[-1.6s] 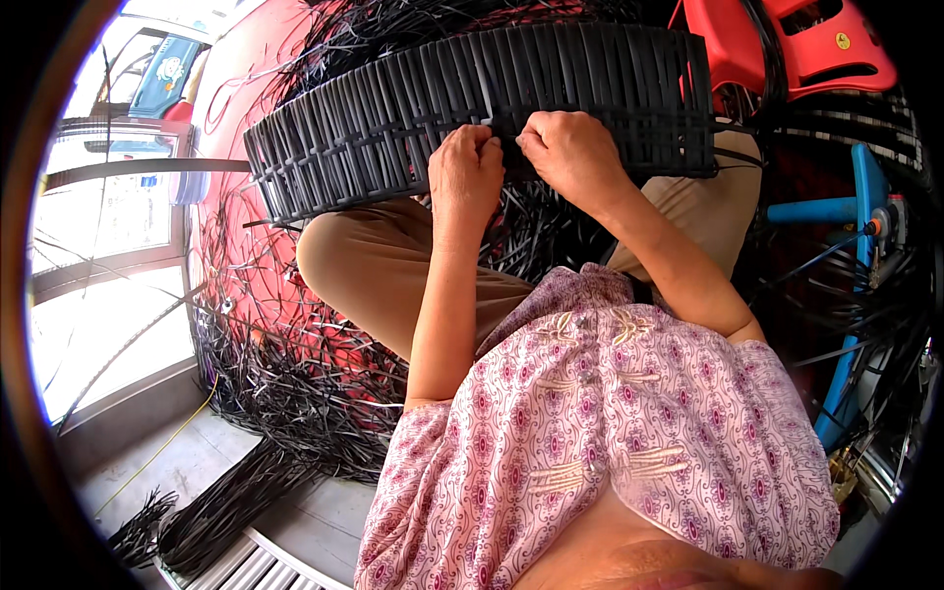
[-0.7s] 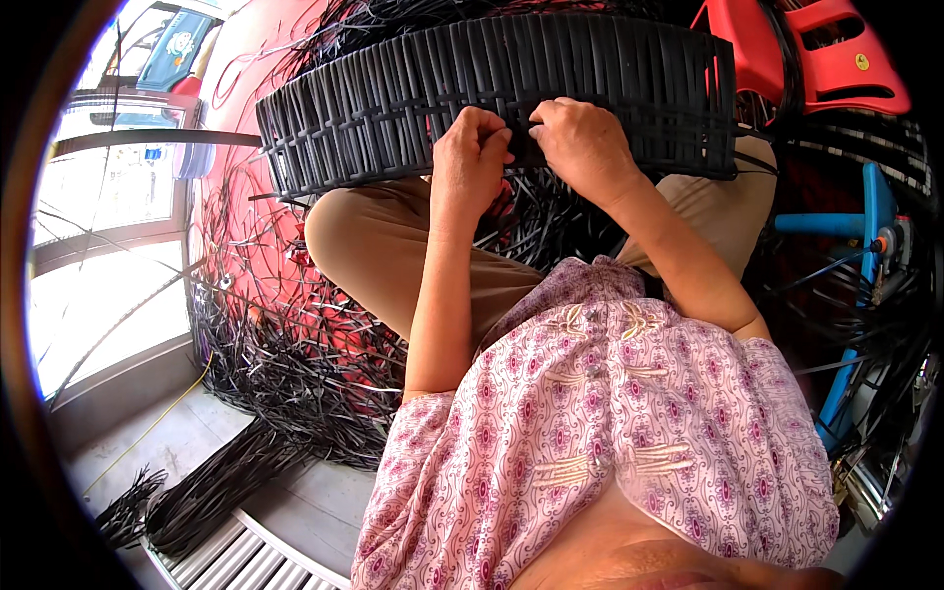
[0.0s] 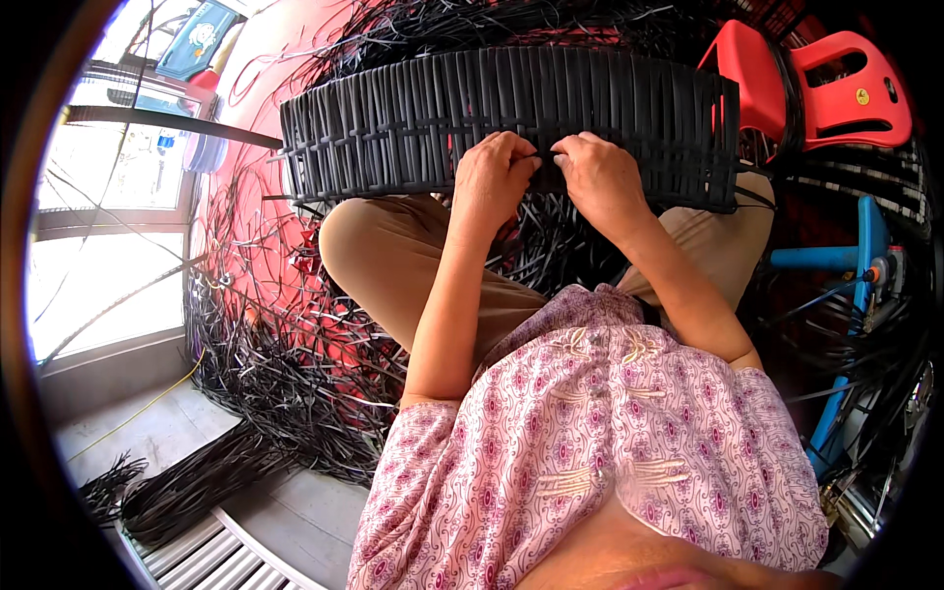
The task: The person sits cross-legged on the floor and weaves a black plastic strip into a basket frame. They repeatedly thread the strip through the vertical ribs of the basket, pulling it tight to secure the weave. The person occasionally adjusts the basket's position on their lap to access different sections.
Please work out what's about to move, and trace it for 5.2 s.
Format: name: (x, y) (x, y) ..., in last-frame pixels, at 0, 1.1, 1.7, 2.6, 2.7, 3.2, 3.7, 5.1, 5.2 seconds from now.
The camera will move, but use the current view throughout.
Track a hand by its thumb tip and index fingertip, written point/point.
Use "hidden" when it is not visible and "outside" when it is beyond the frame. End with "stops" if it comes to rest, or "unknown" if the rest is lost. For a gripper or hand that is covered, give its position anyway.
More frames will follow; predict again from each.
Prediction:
black plastic weaving strip: (544, 155) (499, 170) (513, 156) (516, 152) (514, 152) (505, 144) (499, 148) (499, 158) (483, 155)
left hand: (532, 162)/(523, 154) (481, 171)/(472, 178) (484, 150)/(482, 152) (494, 147)/(488, 146) (492, 147)/(487, 145) (489, 147)/(489, 141) (490, 152)/(486, 146) (485, 158)/(480, 155) (462, 157)/(456, 159)
right hand: (560, 158)/(560, 153) (521, 169)/(518, 143) (549, 151)/(543, 141) (526, 147)/(534, 147) (521, 147)/(532, 147) (516, 139)/(525, 137) (512, 143)/(519, 141) (509, 174)/(508, 140) (507, 172)/(501, 142)

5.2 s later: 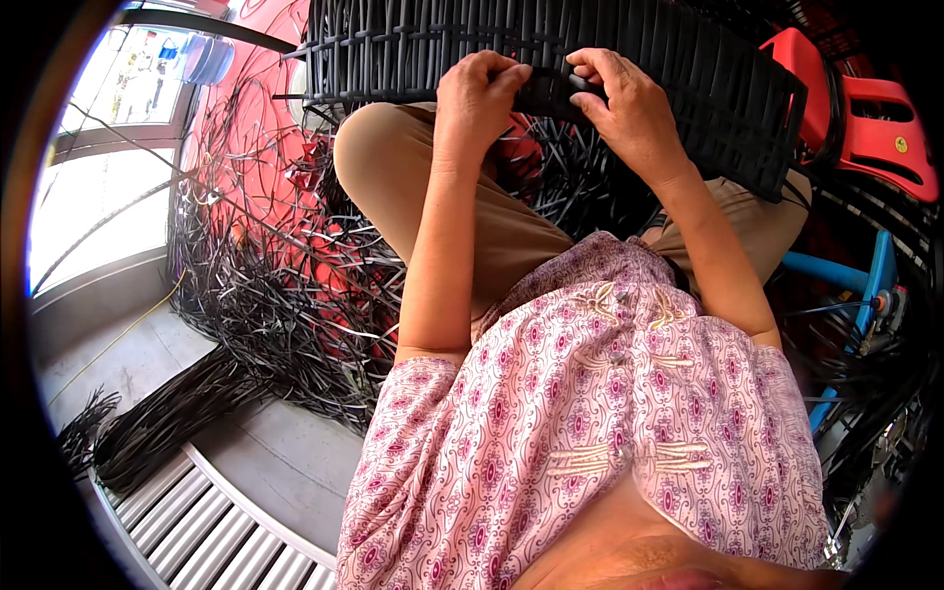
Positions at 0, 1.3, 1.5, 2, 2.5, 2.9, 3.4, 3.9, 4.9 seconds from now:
black plastic weaving strip: (550, 74) (539, 62) (548, 59) (541, 61) (532, 62) (524, 62) (439, 41) (503, 41) (486, 51)
left hand: (524, 71)/(514, 73) (524, 63)/(509, 62) (532, 63)/(513, 61) (518, 59)/(514, 58) (516, 61)/(514, 60) (513, 60)/(510, 62) (395, 42)/(393, 40) (468, 51)/(456, 52) (466, 53)/(461, 50)
right hand: (575, 97)/(577, 64) (554, 55)/(561, 61) (559, 50)/(565, 57) (552, 52)/(562, 61) (540, 58)/(553, 62) (530, 62)/(543, 60) (489, 39)/(487, 20) (532, 25)/(523, 37) (502, 46)/(522, 56)

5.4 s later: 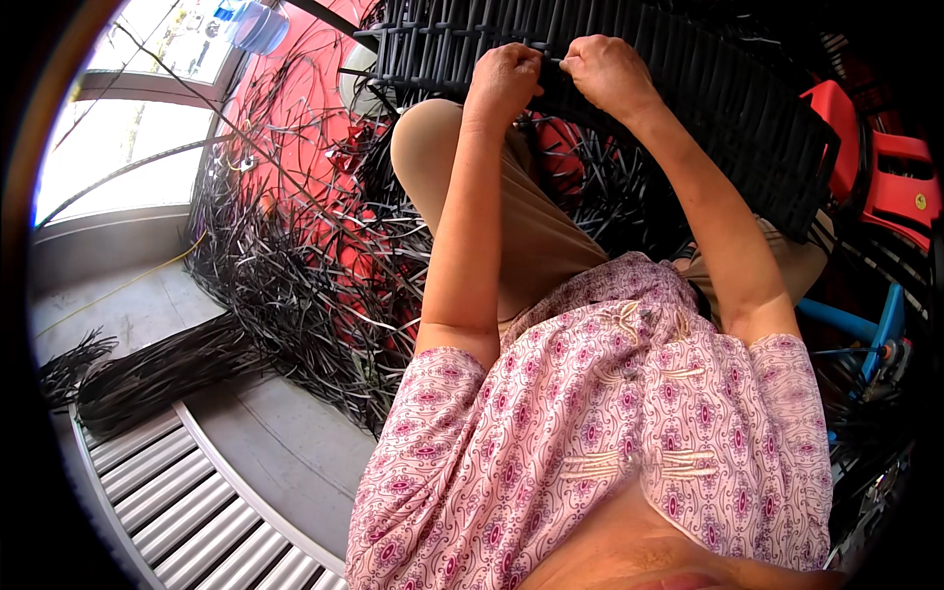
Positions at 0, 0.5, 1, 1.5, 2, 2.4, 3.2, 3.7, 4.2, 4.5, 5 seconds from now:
black woven basket frame: (608, 66) (608, 66) (608, 66) (608, 66) (608, 66) (609, 63) (650, 59) (669, 94) (661, 86) stops
black plastic weaving strip: (552, 62) (549, 60) (552, 65) (550, 56) (547, 66) (478, 51) (408, 46) (491, 83) (564, 70) (671, 69) (660, 93)
left hand: (540, 64)/(539, 61) (538, 64)/(539, 56) (537, 65)/(542, 52) (538, 65)/(544, 53) (536, 63)/(538, 64) (448, 49)/(455, 49) (400, 38)/(404, 38) (484, 83)/(483, 83) (543, 65)/(540, 58) (644, 53)/(644, 43) (614, 90)/(608, 83)
right hand: (572, 57)/(577, 60) (562, 66)/(561, 62) (564, 76)/(563, 68) (568, 70)/(554, 59) (554, 65)/(561, 55) (806, 97)/(824, 94) (840, 111)/(836, 122) (872, 124)/(883, 124) (591, 87)/(574, 77) (688, 88)/(666, 82) (714, 87)/(694, 92)

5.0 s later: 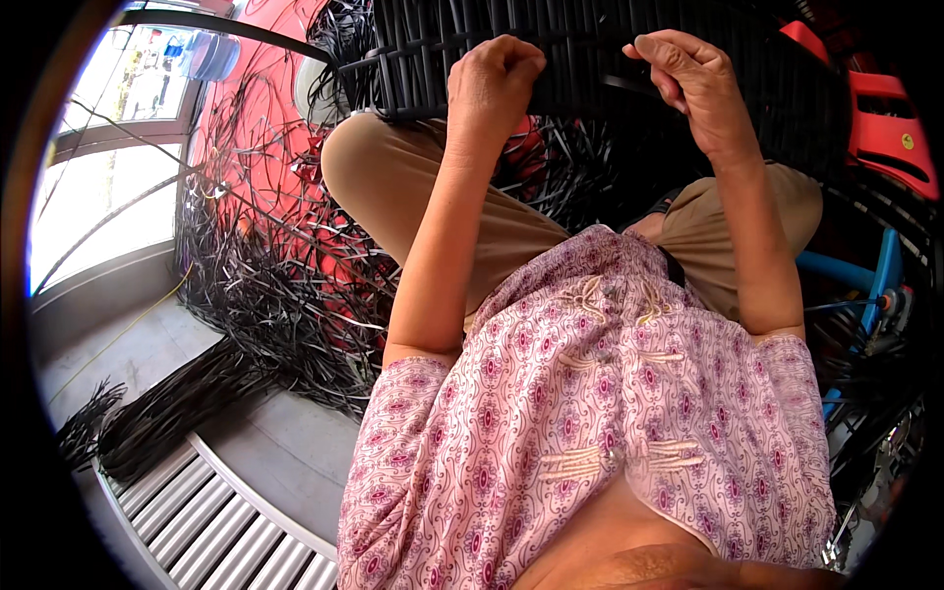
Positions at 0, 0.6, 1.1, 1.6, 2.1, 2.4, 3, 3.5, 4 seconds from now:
black plastic weaving strip: (587, 55) (593, 50) (574, 57) (560, 51) (543, 49) (535, 53) (522, 48) (461, 41) (521, 43)
left hand: (539, 61)/(533, 54) (549, 54)/(526, 56) (537, 51)/(532, 53) (533, 55)/(520, 56) (524, 53)/(516, 49) (522, 55)/(517, 44) (490, 54)/(489, 60) (425, 50)/(425, 44) (508, 56)/(488, 57)
right hand: (643, 37)/(625, 47) (649, 45)/(629, 52) (614, 52)/(599, 60) (585, 50)/(582, 58) (559, 48)/(574, 55) (567, 53)/(567, 56) (551, 58)/(543, 22) (492, 31)/(493, 22) (547, 24)/(533, 35)

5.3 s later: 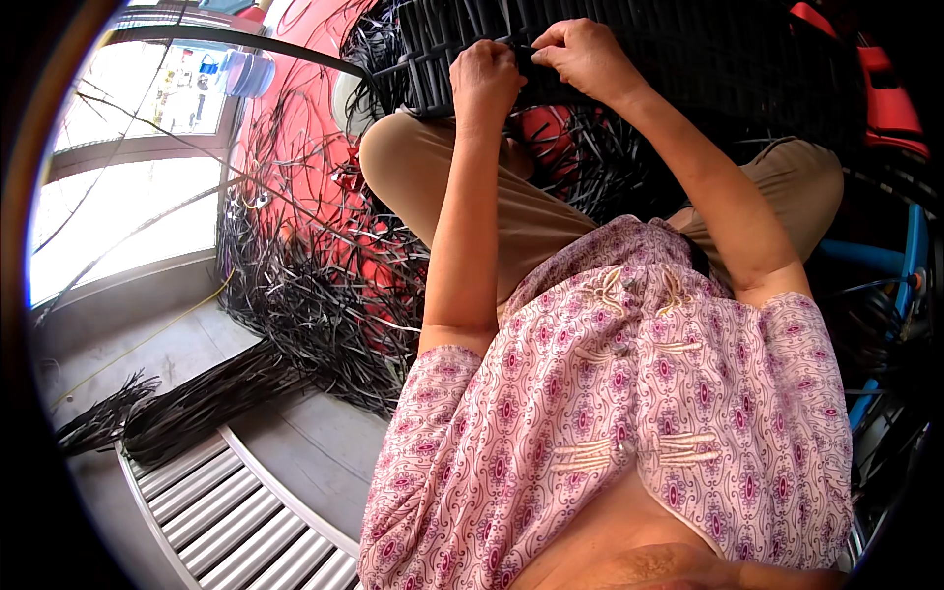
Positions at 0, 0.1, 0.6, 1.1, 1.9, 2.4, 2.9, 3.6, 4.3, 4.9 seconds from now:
black plastic weaving strip: (524, 55) (522, 56) (518, 55) (454, 49) (484, 47) (479, 66) (461, 67) (420, 55) (447, 63) (443, 62)
left hand: (506, 49)/(509, 59) (505, 50)/(510, 58) (509, 57)/(506, 57) (433, 53)/(431, 57) (476, 58)/(466, 62) (468, 65)/(468, 65) (447, 71)/(445, 69) (402, 58)/(406, 58) (435, 71)/(434, 72) (437, 74)/(436, 68)
right hand: (533, 55)/(536, 47) (533, 57)/(535, 50) (528, 52)/(527, 48) (476, 44)/(465, 32) (494, 36)/(487, 37) (490, 57)/(487, 56) (478, 62)/(477, 43) (445, 42)/(444, 51) (453, 59)/(458, 56) (452, 57)/(451, 60)

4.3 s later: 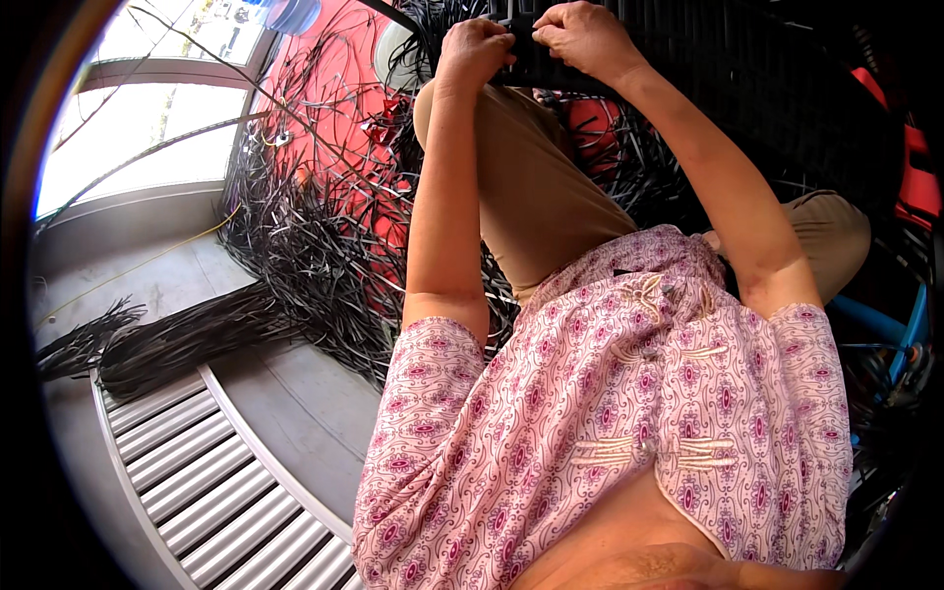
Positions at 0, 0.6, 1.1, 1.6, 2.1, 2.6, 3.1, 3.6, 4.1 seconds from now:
black woven basket frame: (671, 44) (671, 44) (671, 44) (679, 53) (732, 55) (683, 47) (682, 43) (680, 43) (702, 10)
black plastic weaving strip: (525, 34) (518, 32) (495, 24) (467, 46) (453, 45) (463, 36) (467, 27) (473, 43) hidden
left hand: (509, 39)/(505, 40) (510, 42)/(509, 36) (478, 44)/(477, 44) (451, 46)/(454, 46) (433, 39)/(429, 53) (447, 29)/(443, 49) (453, 21)/(453, 39) (460, 42)/(447, 63) (481, 5)/outside
right hand: (537, 31)/(540, 29) (531, 30)/(527, 31) (519, 28)/(529, 18) (624, 96)/(631, 59) (625, 95)/(633, 56) (634, 95)/(643, 50) (641, 94)/(639, 54) (632, 88)/(637, 56) (626, 43)/(635, 18)

